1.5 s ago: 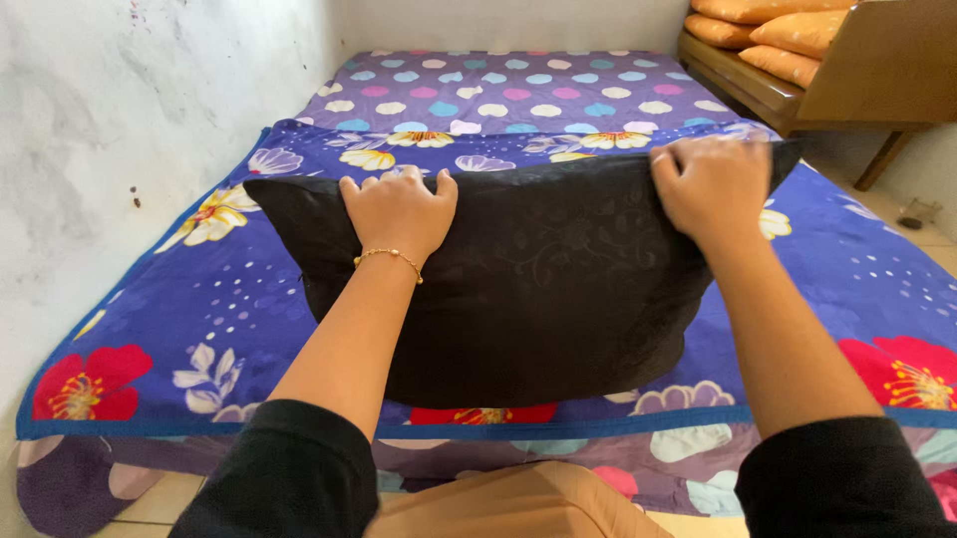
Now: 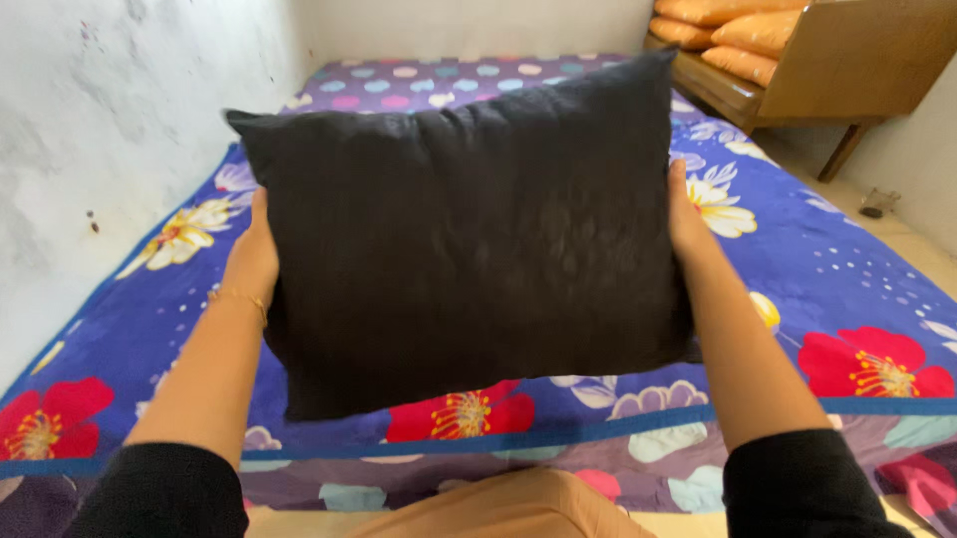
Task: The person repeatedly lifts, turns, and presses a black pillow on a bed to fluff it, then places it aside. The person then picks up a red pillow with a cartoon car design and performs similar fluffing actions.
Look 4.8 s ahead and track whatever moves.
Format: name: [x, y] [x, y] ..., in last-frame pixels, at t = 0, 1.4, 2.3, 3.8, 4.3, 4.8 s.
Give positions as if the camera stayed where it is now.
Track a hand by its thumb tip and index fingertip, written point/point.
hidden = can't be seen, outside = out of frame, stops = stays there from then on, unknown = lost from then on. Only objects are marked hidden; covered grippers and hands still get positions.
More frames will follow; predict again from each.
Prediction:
black pillow: [471, 247] [493, 300] [489, 317] [494, 251] [482, 238] [487, 236]
left hand: [256, 194]/[287, 222] [353, 246]/[302, 249] [341, 286]/[305, 304] [424, 170]/[409, 149] [396, 150]/[347, 138] [342, 142]/[329, 167]
right hand: [678, 169]/[642, 182] [656, 249]/[664, 253] [632, 273]/[624, 278] [396, 184]/[413, 130] [606, 128]/[633, 118] [648, 136]/[664, 130]

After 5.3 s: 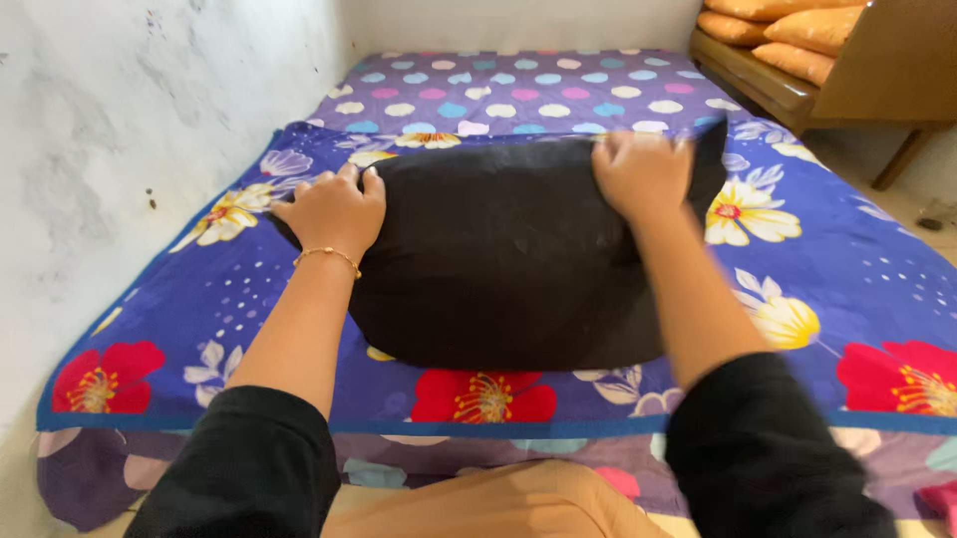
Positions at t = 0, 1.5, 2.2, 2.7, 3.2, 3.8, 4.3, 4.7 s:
black pillow: [505, 251] [505, 267] [511, 262] [521, 267] [504, 275] [503, 287] [503, 246] [508, 227]
left hand: [373, 182]/[358, 186] [438, 202]/[406, 176] [460, 201]/[441, 191] [460, 188]/[437, 173] [376, 208]/[357, 217] [362, 217]/[330, 226] [308, 250]/[339, 249] [327, 237]/[319, 211]
right hand: [600, 133]/[614, 131] [584, 149]/[606, 152] [574, 135]/[606, 129] [487, 189]/[501, 191] [507, 133]/[547, 95] [727, 139]/[715, 160] [724, 229]/[705, 226] [723, 215]/[683, 211]

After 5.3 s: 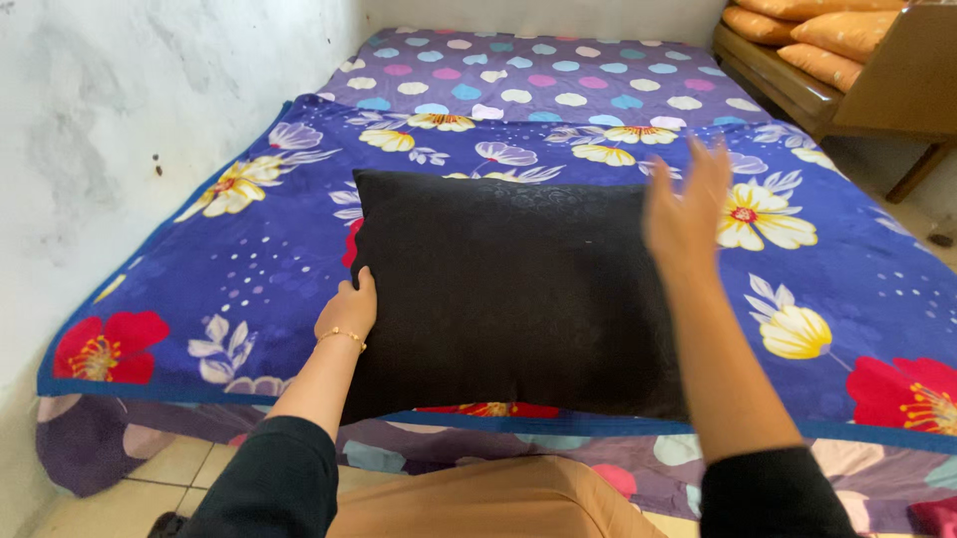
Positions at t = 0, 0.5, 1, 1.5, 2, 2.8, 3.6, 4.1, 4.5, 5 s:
black pillow: [511, 294] [522, 302] [510, 288] [522, 296] [514, 295] [521, 294] [519, 298] [526, 294] [530, 299] [539, 196]
left hand: [361, 270]/[347, 291] [474, 202]/[448, 171] [461, 246]/[424, 212] [454, 251]/[417, 216] [495, 217]/[473, 188] [496, 280]/[472, 234] [428, 234]/[373, 204] [505, 244]/[477, 208] [408, 257]/[363, 251] [356, 200]/[344, 189]
right hand: [657, 173]/[694, 148] [482, 255]/[493, 214] [624, 236]/[654, 219] [510, 210]/[528, 190] [525, 224]/[542, 196] [522, 272]/[538, 224] [665, 217]/[720, 182] [551, 241]/[569, 211] [654, 265]/[676, 262] [728, 224]/[719, 211]

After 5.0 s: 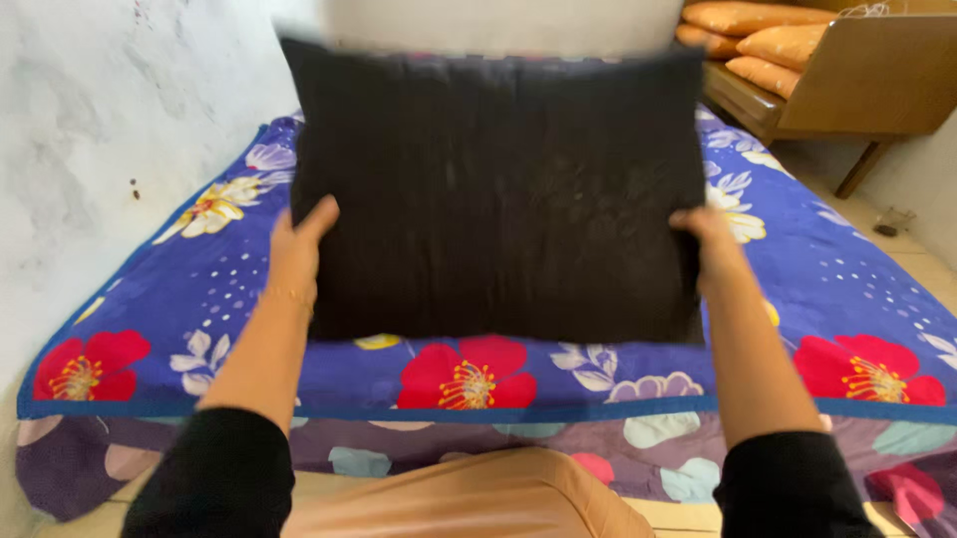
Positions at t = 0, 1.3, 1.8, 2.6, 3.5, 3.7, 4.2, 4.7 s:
black pillow: [501, 197] [483, 247] [500, 247] [510, 254] [498, 264] [497, 260] [508, 218] [509, 318]
left hand: [332, 206]/[321, 197] [386, 163]/[343, 143] [420, 139]/[375, 107] [372, 185]/[340, 188] [436, 173]/[401, 162] [362, 168]/[318, 178] [339, 139]/[302, 148] [339, 310]/[323, 318]
right hand: [679, 220]/[671, 208] [592, 142]/[618, 120] [584, 165]/[609, 151] [423, 188]/[443, 153] [615, 163]/[632, 168] [660, 168]/[684, 191] [752, 89]/[738, 124] [700, 344]/[688, 354]

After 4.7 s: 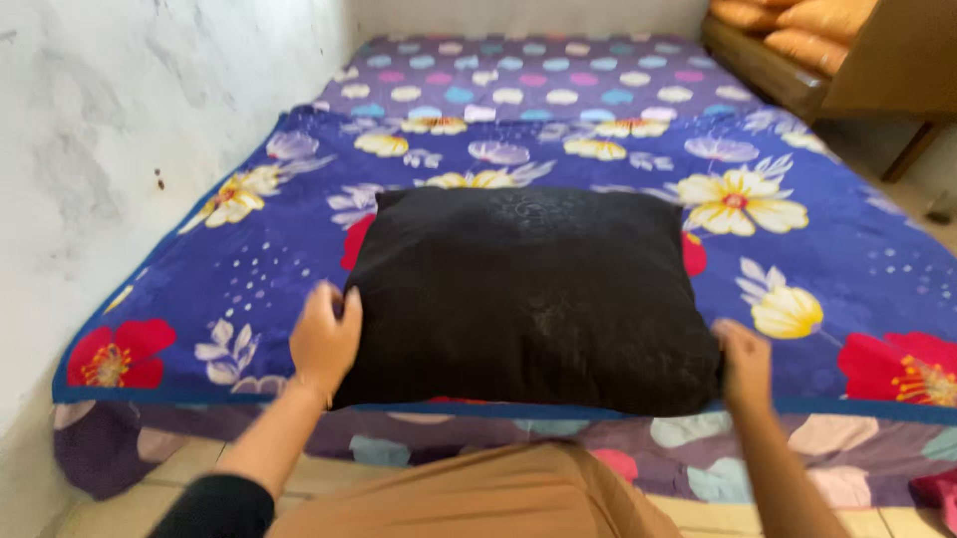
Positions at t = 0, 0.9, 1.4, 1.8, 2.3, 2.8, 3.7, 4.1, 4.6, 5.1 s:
black pillow: [526, 296] [513, 284] [521, 276] [519, 286] [518, 297] [525, 273] [525, 289] [520, 290] [522, 284] [516, 282]
left hand: [357, 289]/[340, 297] [487, 253]/[465, 212] [489, 256]/[467, 214] [536, 241]/[522, 205] [397, 238]/[368, 234] [517, 239]/[500, 197] [504, 236]/[485, 202] [495, 240]/[469, 204] [479, 244]/[453, 208] [426, 236]/[377, 222]
right hand: [722, 322]/[709, 332] [570, 218]/[593, 194] [508, 195]/[525, 170] [508, 226]/[514, 189] [586, 222]/[610, 201] [512, 236]/[528, 190] [552, 216]/[571, 187] [627, 220]/[649, 205] [493, 231]/[506, 194] [627, 220]/[657, 203]

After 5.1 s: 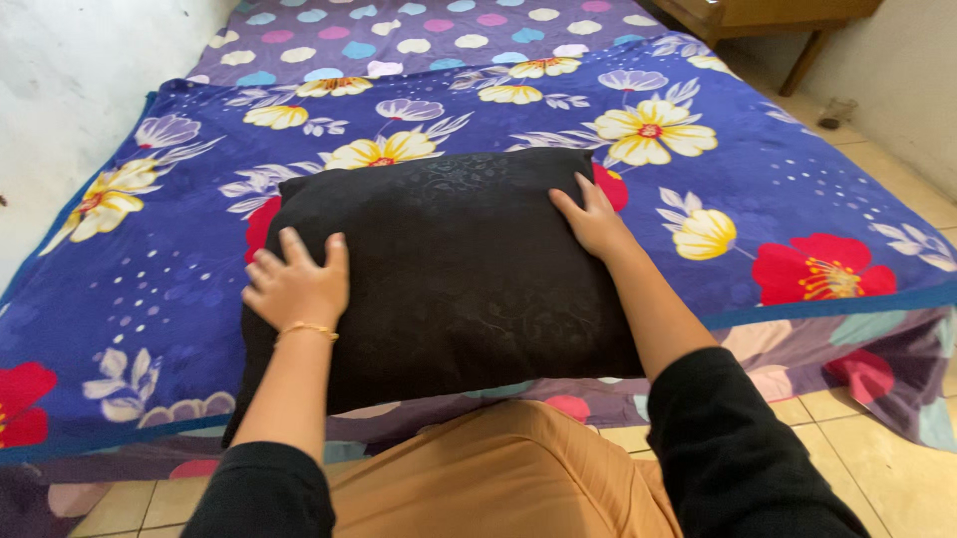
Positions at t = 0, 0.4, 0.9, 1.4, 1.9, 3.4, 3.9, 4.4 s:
left hand: [338, 236]/[280, 228] [280, 275]/[265, 310] [267, 278]/[273, 299] [292, 248]/[274, 241] [331, 235]/[317, 199] [306, 249]/[256, 233] [278, 241]/[234, 238] [347, 236]/[307, 219]
right hand: [550, 192]/[580, 169] [593, 217]/[603, 227] [573, 207]/[584, 214] [565, 192]/[577, 171] [540, 192]/[555, 167] [556, 169]/[550, 161] [595, 165]/[587, 163] [506, 184]/[502, 160]

